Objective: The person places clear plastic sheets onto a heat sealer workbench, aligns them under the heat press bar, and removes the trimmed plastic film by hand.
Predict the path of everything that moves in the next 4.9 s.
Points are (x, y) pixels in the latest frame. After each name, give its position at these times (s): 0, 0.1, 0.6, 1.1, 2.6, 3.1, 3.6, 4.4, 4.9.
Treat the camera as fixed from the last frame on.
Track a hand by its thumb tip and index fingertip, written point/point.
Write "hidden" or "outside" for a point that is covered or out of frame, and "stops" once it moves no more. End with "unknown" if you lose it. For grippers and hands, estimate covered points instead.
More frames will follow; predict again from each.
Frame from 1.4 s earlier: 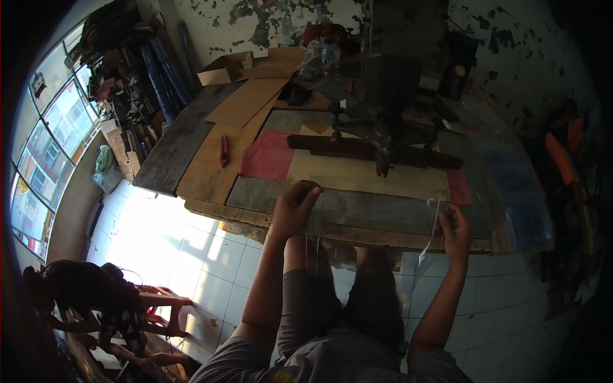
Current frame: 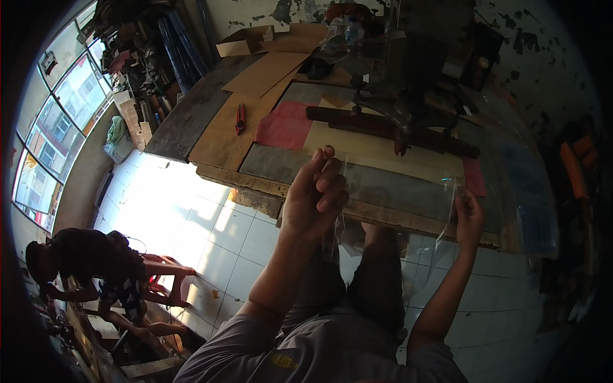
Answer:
clear plastic sheet: (393, 216) (396, 218) (398, 221) (396, 222) (479, 245) (416, 337) (404, 283) (393, 275) (389, 281)
left hand: (308, 154)/(328, 150) (321, 156)/(342, 152) (346, 168)/(367, 160) (354, 171)/(370, 161) (408, 311)/(416, 278) (336, 304)/(337, 330) (380, 245)/(393, 265) (409, 267)/(411, 268) (407, 274)/(414, 265)
right hand: (458, 197)/(459, 189) (458, 197)/(460, 189) (459, 197)/(460, 189) (458, 197)/(461, 190) (536, 307)/(545, 285) (539, 347)/(552, 323) (425, 281)/(443, 267) (398, 303)/(426, 249) (407, 277)/(421, 254)

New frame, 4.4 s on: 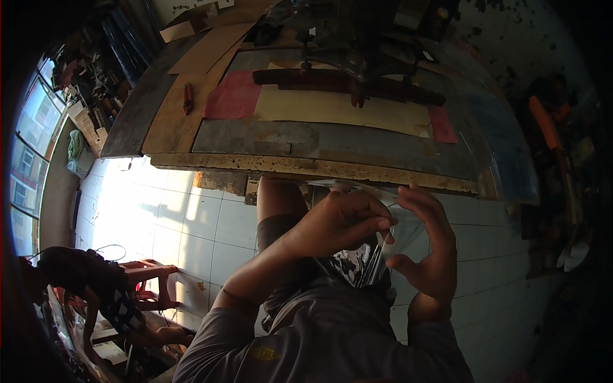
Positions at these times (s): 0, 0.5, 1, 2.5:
left hand: (385, 223)/(388, 223) (385, 232)/(391, 220) (384, 226)/(387, 205) (314, 182)/(318, 165)
right hand: (381, 266)/(402, 201) (386, 235)/(396, 207) (393, 222)/(395, 211) (436, 173)/(430, 172)

